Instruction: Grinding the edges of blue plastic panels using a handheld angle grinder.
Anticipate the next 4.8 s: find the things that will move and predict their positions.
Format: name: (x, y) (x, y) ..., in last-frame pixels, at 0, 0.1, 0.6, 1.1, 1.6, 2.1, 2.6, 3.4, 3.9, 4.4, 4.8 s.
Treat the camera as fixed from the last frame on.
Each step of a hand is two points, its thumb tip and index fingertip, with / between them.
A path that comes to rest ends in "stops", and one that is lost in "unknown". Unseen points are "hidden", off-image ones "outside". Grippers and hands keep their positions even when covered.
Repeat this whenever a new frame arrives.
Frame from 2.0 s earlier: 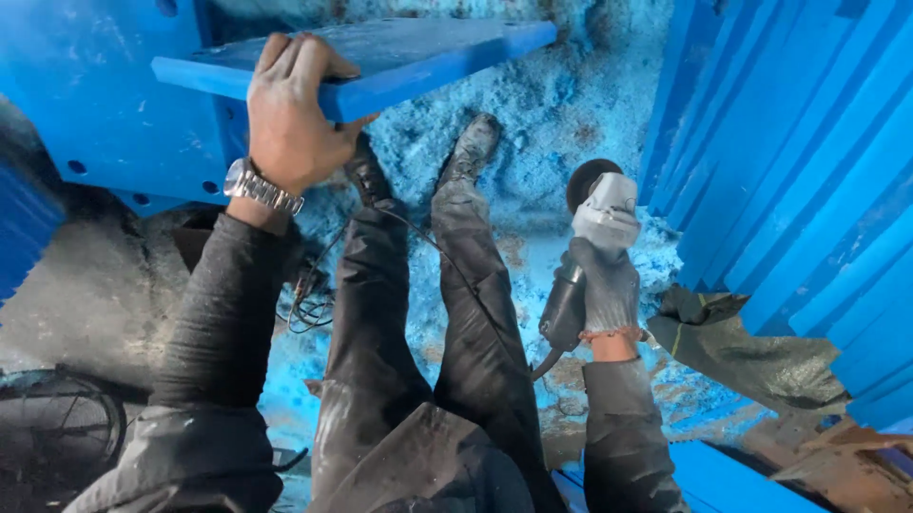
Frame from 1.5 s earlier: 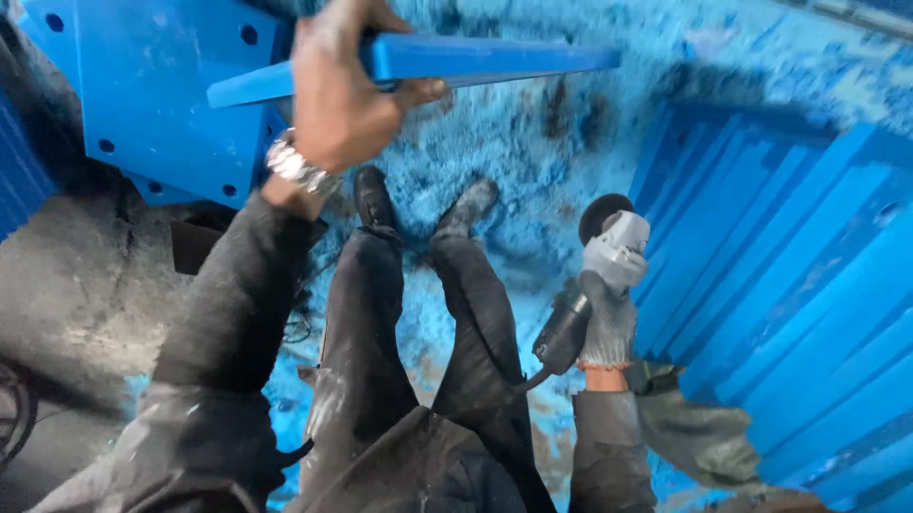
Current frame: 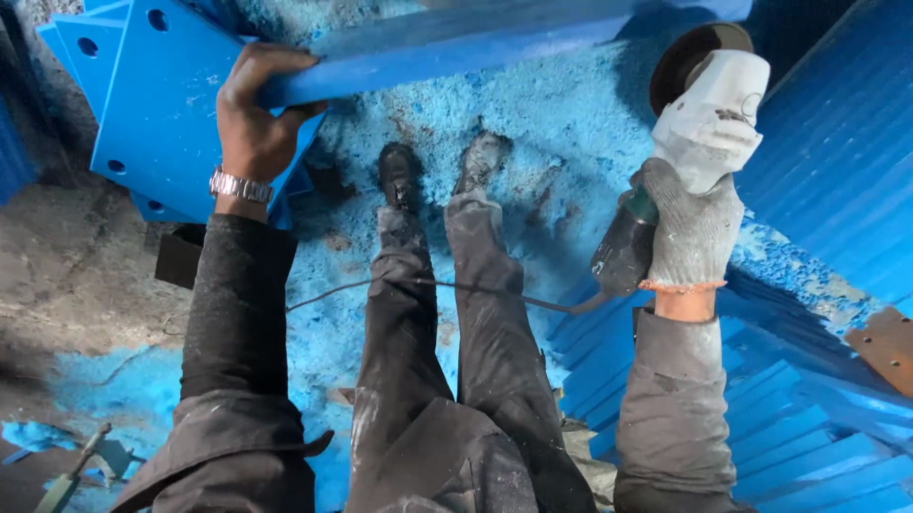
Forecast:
blue plastic panel with corner holes: (492, 38) (489, 41) (498, 41) (501, 39) (482, 40) (494, 37) (493, 32) (495, 30) (536, 21) (441, 54) (485, 61)
corded angle grinder: (678, 160) (695, 145) (671, 129) (722, 129) (568, 139) (449, 153) (439, 160) (662, 131) (736, 170) (623, 238) (652, 263)
left hand: (314, 98)/(306, 64) (318, 107)/(310, 71) (323, 111)/(309, 74) (321, 111)/(309, 72) (322, 110)/(310, 73) (326, 105)/(312, 65) (347, 100)/(329, 58) (342, 101)/(325, 58) (387, 97)/(375, 52) (611, 28)/outside (559, 45)/(544, 19)
right hand: (655, 162)/(669, 147) (666, 147)/(687, 128) (625, 141)/(673, 113) (673, 135)/(710, 120) (531, 165)/(576, 139) (417, 185)/(464, 143) (390, 186)/(444, 146) (571, 156)/(587, 159) (712, 172)/(686, 181) (623, 236)/(617, 232) (650, 264)/(642, 251)

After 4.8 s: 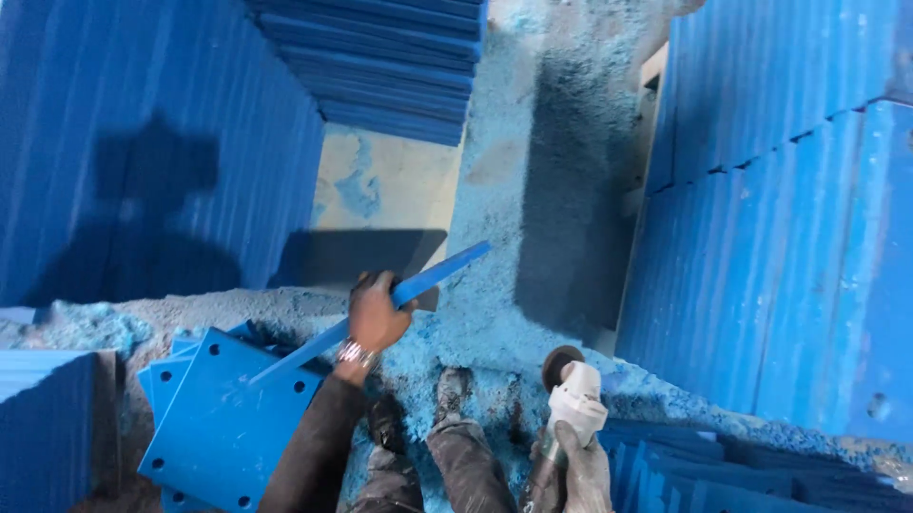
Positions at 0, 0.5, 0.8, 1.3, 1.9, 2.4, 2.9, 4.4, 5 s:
blue plastic panel with corner holes: (374, 313) (420, 290) (363, 309) (378, 310) (378, 312) (383, 306) (379, 305) (368, 307) (363, 311)
corded angle grinder: (565, 425) (570, 410) (534, 395) (506, 364) (402, 376) (455, 351) (483, 341) (318, 397) (295, 416)
left hand: (413, 296)/(401, 288) (363, 343)/(342, 314) (291, 358)/(275, 335) (322, 364)/(296, 349) (327, 364)/(301, 350) (329, 356)/(303, 340) (331, 351)/(303, 336) (328, 345)/(308, 329) (322, 354)/(304, 339)
right hand: (560, 425)/(557, 417) (566, 409)/(563, 394) (528, 409)/(527, 395) (490, 373)/(507, 358) (385, 406)/(420, 364) (432, 371)/(461, 340) (451, 349)/(484, 326) (297, 426)/(338, 384) (273, 439)/(309, 398)

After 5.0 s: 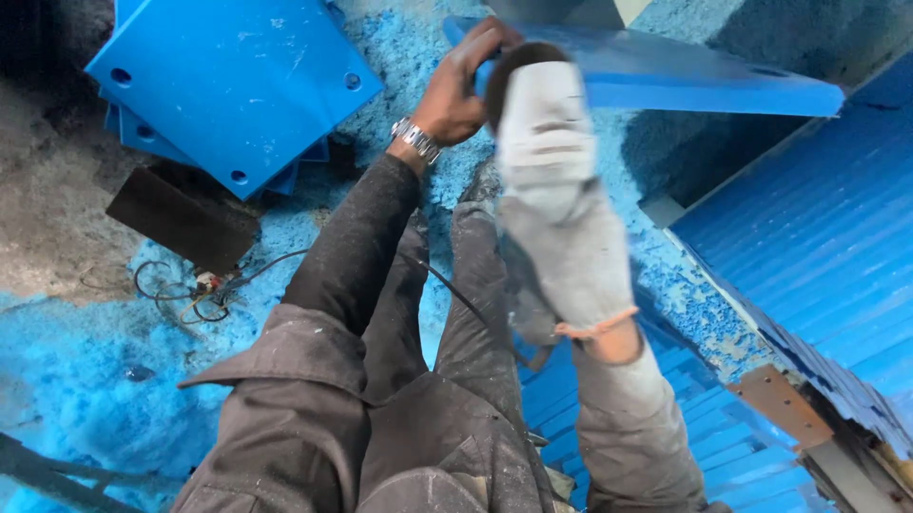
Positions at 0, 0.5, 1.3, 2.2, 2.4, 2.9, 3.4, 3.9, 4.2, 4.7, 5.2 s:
blue plastic panel with corner holes: (649, 70) (636, 76) (627, 85) (619, 71) (612, 69) (618, 75) (651, 75) (619, 72) (627, 64) (700, 81) (669, 70)
corded angle grinder: (542, 178) (783, 214) (800, 209) (820, 186) (805, 181) (691, 197) (848, 248) (681, 284) (680, 284) (682, 279) (725, 268)
left hand: (527, 91)/(519, 52) (514, 101)/(513, 82) (492, 90)/(485, 78) (490, 76)/(476, 64) (489, 73)/(476, 67) (489, 81)/(476, 78) (515, 112)/(515, 70) (721, 83)/(770, 33) (647, 77)/(656, 40) (627, 153)/(600, 124) (522, 95)/(529, 54)
right hand: (516, 196)/(555, 161) (783, 197)/(781, 185) (778, 214)/(794, 199) (787, 186)/(809, 169) (783, 185)/(810, 163) (668, 218)/(700, 190) (857, 243)/(852, 218) (687, 278)/(677, 271) (679, 282)/(675, 272) (683, 280)/(677, 270) (720, 277)/(717, 258)

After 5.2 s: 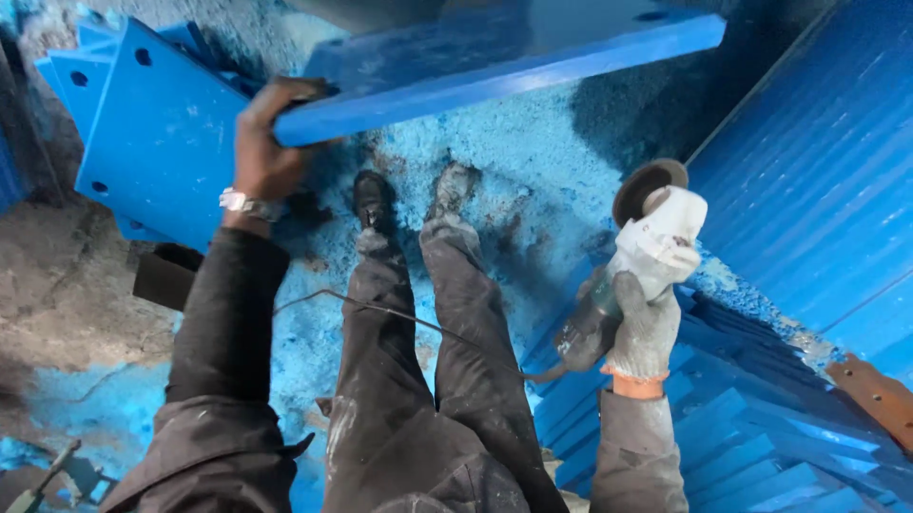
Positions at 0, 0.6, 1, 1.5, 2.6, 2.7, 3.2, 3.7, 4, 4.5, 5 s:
blue plastic panel with corner holes: (492, 60) (448, 72) (436, 64) (436, 62) (451, 51) (460, 48) (455, 38) (469, 42) (453, 42) (448, 45) (431, 51)
corded angle grinder: (635, 264) (672, 158) (591, 139) (629, 148) (471, 152) (398, 153) (461, 142) (371, 151) (342, 176) (405, 177) (468, 184)
left hand: (335, 133)/(319, 94) (282, 106)/(271, 80) (280, 103)/(265, 74) (281, 100)/(269, 75) (308, 98)/(279, 54) (307, 93)/(281, 51) (312, 74)/(295, 44) (316, 74)/(298, 39) (328, 84)/(294, 35) (322, 92)/(289, 48) (303, 99)/(265, 59)
right hand: (622, 278)/(629, 252) (639, 169)/(675, 149) (557, 162)/(603, 132) (588, 160)/(628, 132) (432, 166)/(477, 140) (368, 174)/(417, 140) (428, 155)/(465, 134) (333, 164)/(374, 142) (314, 188)/(351, 165) (365, 175)/(409, 172) (420, 177)/(452, 149)

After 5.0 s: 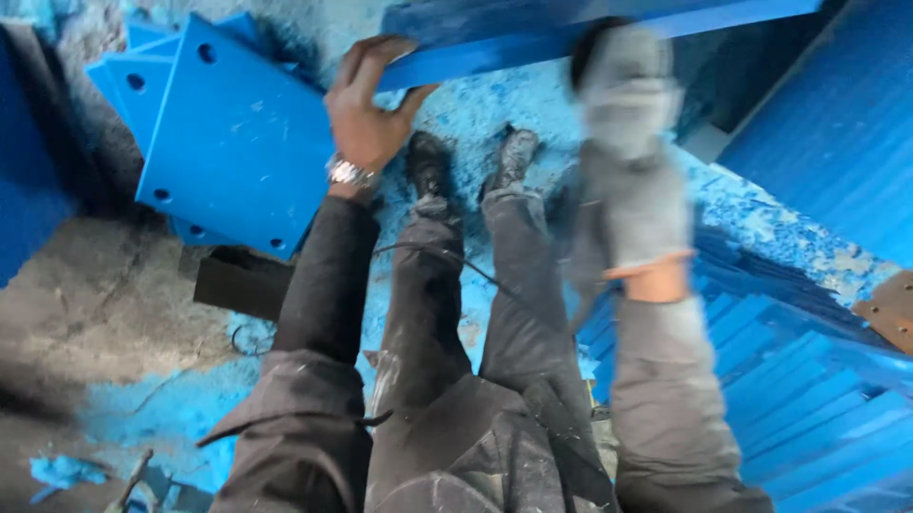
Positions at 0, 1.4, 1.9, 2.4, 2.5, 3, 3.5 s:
blue plastic panel with corner holes: (571, 26) (539, 82) (520, 28) outside stops
corded angle grinder: (618, 157) (751, 208) (770, 214) (678, 192) (654, 193) (492, 331) outside
left hand: (435, 85)/(410, 48) (555, 172)/(592, 132) (616, 13)/outside (655, 307)/(645, 244) (649, 327)/(630, 263) (527, 429)/(491, 405) outside
right hand: (569, 154)/(594, 123) (761, 197)/(747, 190) (781, 213)/(764, 202) (698, 177)/(665, 177) (673, 177)/(639, 179) (504, 282)/(488, 273) outside/(306, 502)

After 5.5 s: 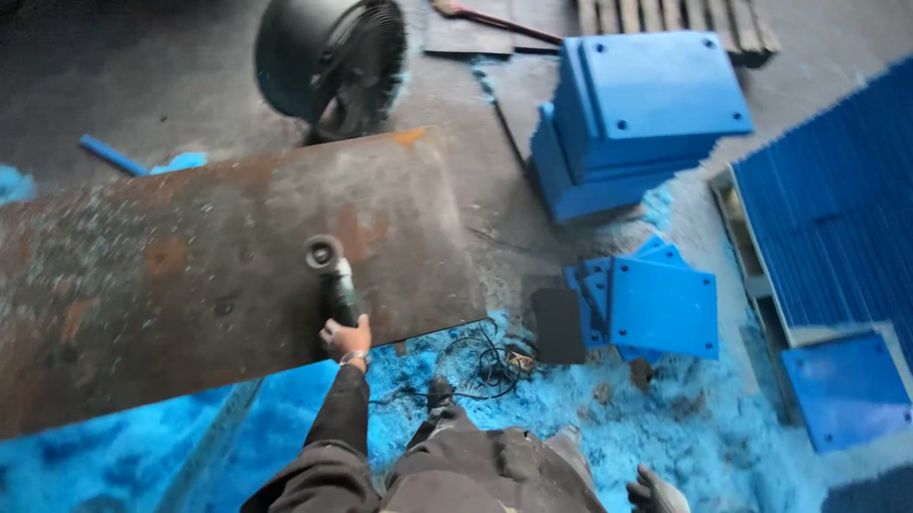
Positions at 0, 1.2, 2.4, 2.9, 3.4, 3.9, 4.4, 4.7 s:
corded angle grinder: (335, 282) hidden hidden (308, 251) (308, 251) (308, 251) hidden hidden
left hand: (364, 316)/(331, 319) (548, 366)/(540, 372) (532, 458)/(534, 463) outside outside outside outside outside
right hand: (641, 466)/(628, 477) outside (782, 351)/(764, 346) (604, 320)/(605, 327) (501, 400)/(511, 406) (407, 439)/(406, 436) outside outside

